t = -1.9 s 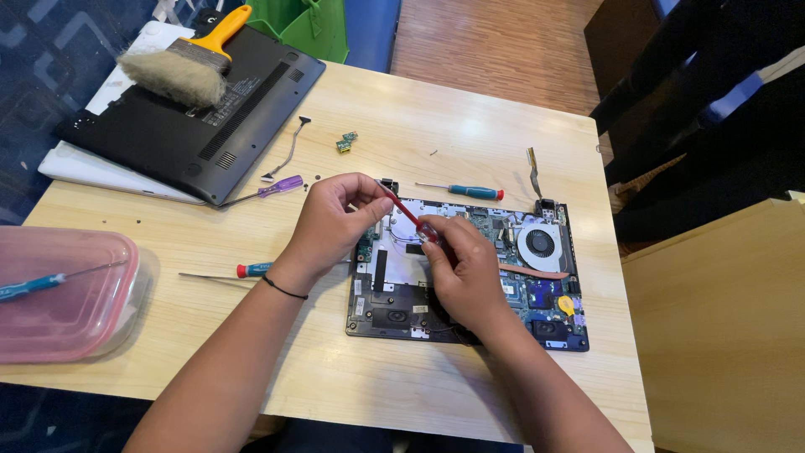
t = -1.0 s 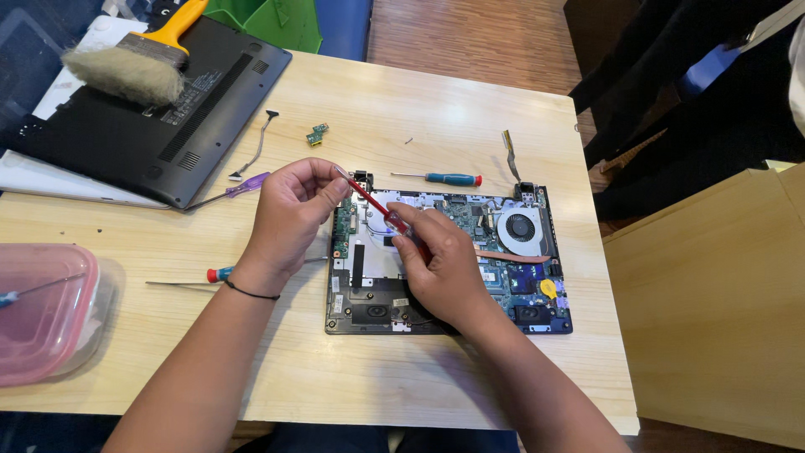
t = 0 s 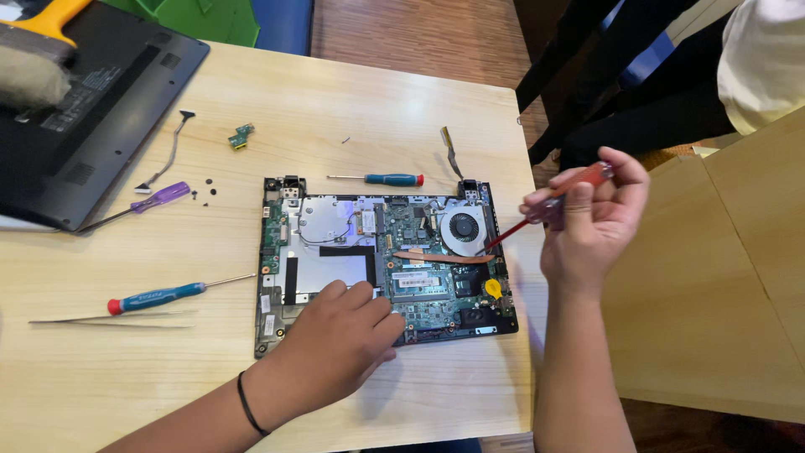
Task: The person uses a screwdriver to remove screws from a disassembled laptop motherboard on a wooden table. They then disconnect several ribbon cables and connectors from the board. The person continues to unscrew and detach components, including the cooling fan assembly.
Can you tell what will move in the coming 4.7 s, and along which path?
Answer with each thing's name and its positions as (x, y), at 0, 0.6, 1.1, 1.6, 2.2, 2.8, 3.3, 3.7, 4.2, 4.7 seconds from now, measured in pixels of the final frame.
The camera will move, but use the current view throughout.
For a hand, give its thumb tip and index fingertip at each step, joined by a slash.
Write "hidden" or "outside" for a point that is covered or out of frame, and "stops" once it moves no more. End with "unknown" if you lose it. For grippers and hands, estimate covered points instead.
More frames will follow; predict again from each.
red screwdriver with clear handle: (553, 205) (506, 212) (508, 210) (510, 209) (513, 208) (510, 213) (513, 220) (508, 229) (493, 225) (501, 220)
left hand: (388, 351)/(379, 336) (396, 326)/(395, 316) (427, 238)/(434, 233) (434, 224)/(446, 215) (440, 218)/(441, 216) (435, 238)/(435, 229) (436, 245)/(438, 227) (440, 234)/(443, 229) (440, 229)/(442, 227) (442, 226)/(447, 215)
right hand: (580, 178)/(603, 160) (511, 200)/(534, 180) (498, 206)/(535, 169) (497, 203)/(535, 167) (506, 197)/(542, 162) (506, 206)/(536, 170) (509, 199)/(527, 194) (507, 214)/(522, 212) (490, 204)/(510, 211) (503, 208)/(507, 211)

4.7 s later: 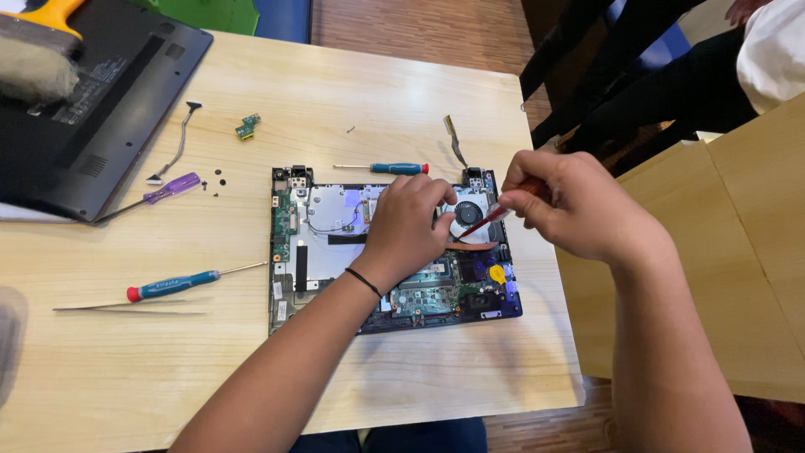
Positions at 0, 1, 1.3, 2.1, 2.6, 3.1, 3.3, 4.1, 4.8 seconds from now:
red screwdriver with clear handle: (506, 208) hidden hidden hidden hidden hidden hidden hidden (539, 168)
left hand: (447, 214)/(452, 203) (496, 230)/(485, 217) (498, 230)/(482, 214) (493, 235)/(494, 222) (500, 237)/(494, 218) (481, 223)/(494, 210) (499, 225)/(497, 210) (484, 229)/(479, 221) (390, 172)/(393, 177)
right hand: (508, 196)/(512, 199) (488, 196)/(496, 209) (511, 210)/(498, 214) (552, 226)/(505, 225) (513, 205)/(492, 212) (474, 204)/(482, 187) (505, 202)/(477, 198) (505, 214)/(472, 203) (566, 156)/(598, 142)

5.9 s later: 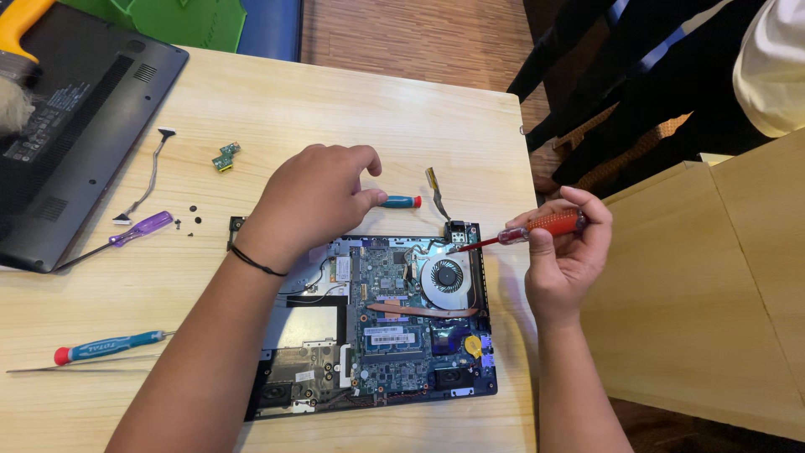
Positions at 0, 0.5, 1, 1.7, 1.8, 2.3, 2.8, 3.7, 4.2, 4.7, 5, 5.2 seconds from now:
red screwdriver with clear handle: (521, 233) (521, 233) (507, 226) (498, 230) (493, 234) (485, 233) (483, 231) (489, 234) (485, 224) (501, 225) (519, 233) (516, 234)
left hand: (375, 194)/(374, 176) (386, 198)/(384, 180) (393, 205)/(391, 183) (398, 208)/(403, 183) (400, 215)/(405, 190) (431, 241)/(435, 218) (468, 236)/(488, 216) (475, 233)/(488, 223) (462, 224)/(481, 215) (452, 216)/(471, 208) (441, 204)/(458, 197) (438, 199)/(455, 194)
right hand: (537, 225)/(571, 191) (529, 230)/(563, 196) (491, 212)/(527, 188) (480, 221)/(512, 215) (485, 233)/(501, 217) (485, 224)/(488, 224) (485, 207)/(489, 214) (498, 215)/(524, 230) (498, 217)/(505, 216) (508, 215)/(530, 225) (535, 229)/(526, 224) (539, 230)/(530, 227)

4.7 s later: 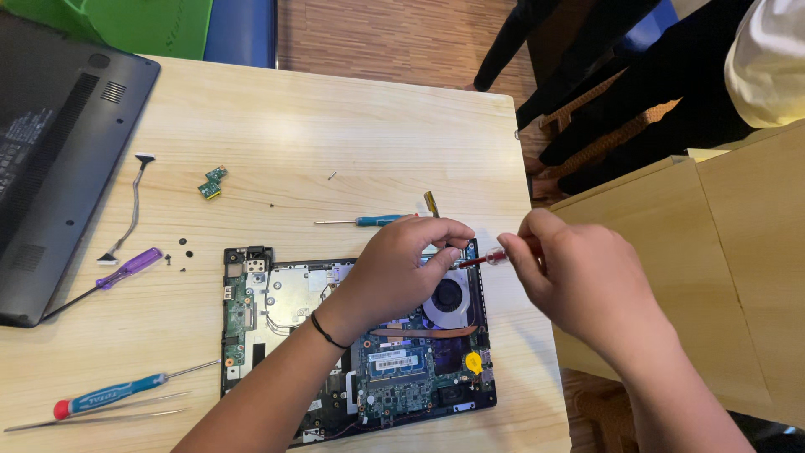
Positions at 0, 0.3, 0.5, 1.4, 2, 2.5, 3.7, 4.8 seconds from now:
red screwdriver with clear handle: (501, 255) (518, 263) (516, 263) (485, 266) (480, 267) (483, 259) (497, 249) (543, 231)
left hand: (453, 250)/(472, 241) (441, 237)/(458, 230) (438, 233)/(456, 228) (456, 253)/(471, 249) (470, 273)/(490, 257) (482, 267)/(491, 265) (493, 275)/(483, 251) (460, 244)/(471, 229)
right hand: (509, 246)/(530, 254) (535, 260)/(525, 254) (538, 261)/(529, 256) (486, 265)/(512, 275) (528, 278)/(479, 274) (492, 265)/(482, 254) (488, 264)/(490, 232) (557, 223)/(600, 201)

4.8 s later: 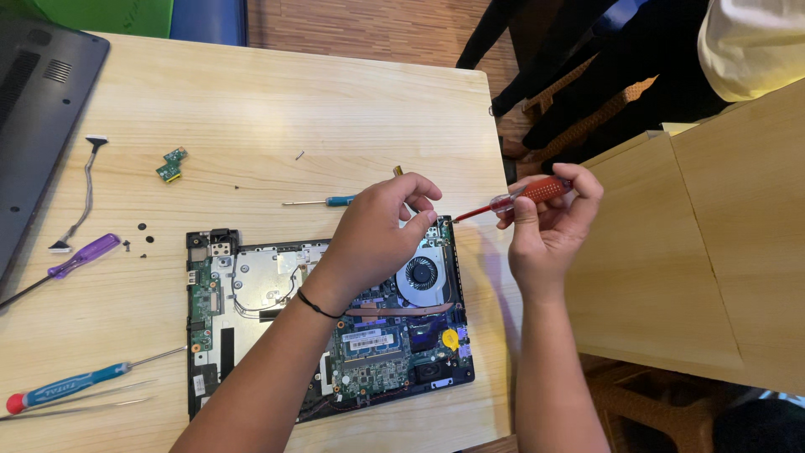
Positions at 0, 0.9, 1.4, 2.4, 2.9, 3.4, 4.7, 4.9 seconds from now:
red screwdriver with clear handle: (511, 201) (482, 205) (481, 203) (426, 207) (436, 251) (419, 222) (463, 400) (463, 400)
small teal screwdriver with red cap: (338, 201) (338, 201) (338, 201) (338, 201) (338, 201) (338, 201) (338, 201) (350, 212)
left hand: (427, 218)/(438, 202) (431, 224)/(443, 208) (432, 225)/(441, 213) (389, 179)/(397, 181) (392, 394)/(398, 386) (139, 375)/(139, 359) outside outside
right hand: (525, 193)/(565, 168) (493, 198)/(489, 206) (511, 199)/(476, 183) (464, 188)/(466, 181) (452, 199)/(445, 195) (461, 190)/(454, 185) (336, 253)/(347, 235) (345, 245)/(364, 240)

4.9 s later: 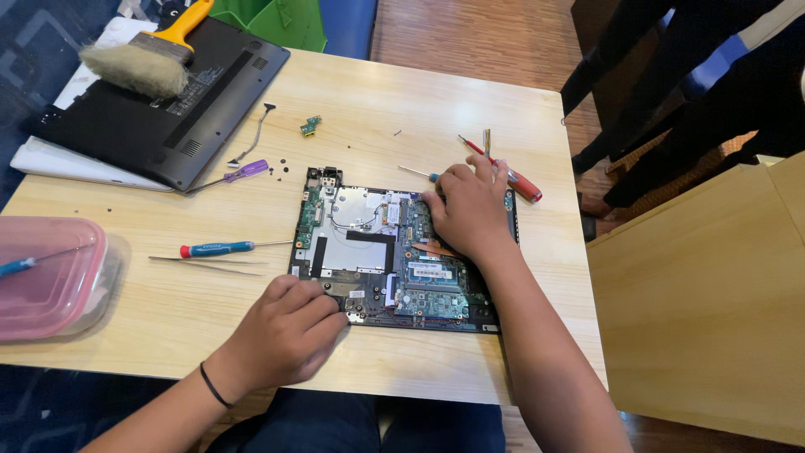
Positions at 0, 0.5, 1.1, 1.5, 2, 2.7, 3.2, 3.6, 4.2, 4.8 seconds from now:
small teal screwdriver with red cap: (433, 177) (458, 168) (567, 152) (565, 204) (553, 204) (554, 208) (532, 197) (480, 220) (454, 242) (455, 241)
left hand: (340, 325)/(336, 323) (410, 323)/(423, 319) (411, 322)/(416, 339) (424, 329)/(423, 330) (391, 315)/(400, 303) (416, 325)/(416, 295) (415, 325)/(411, 291) (415, 327)/(413, 298) (395, 200)/(403, 193) (396, 214)/(406, 214)
right hand: (425, 194)/(441, 198) (464, 180)/(457, 166) (582, 153)/(598, 150) (594, 190)/(597, 189) (577, 189)/(582, 186) (576, 188)/(582, 188) (552, 179)/(558, 181) (487, 210)/(498, 213) (454, 224)/(467, 233) (458, 218)/(471, 231)

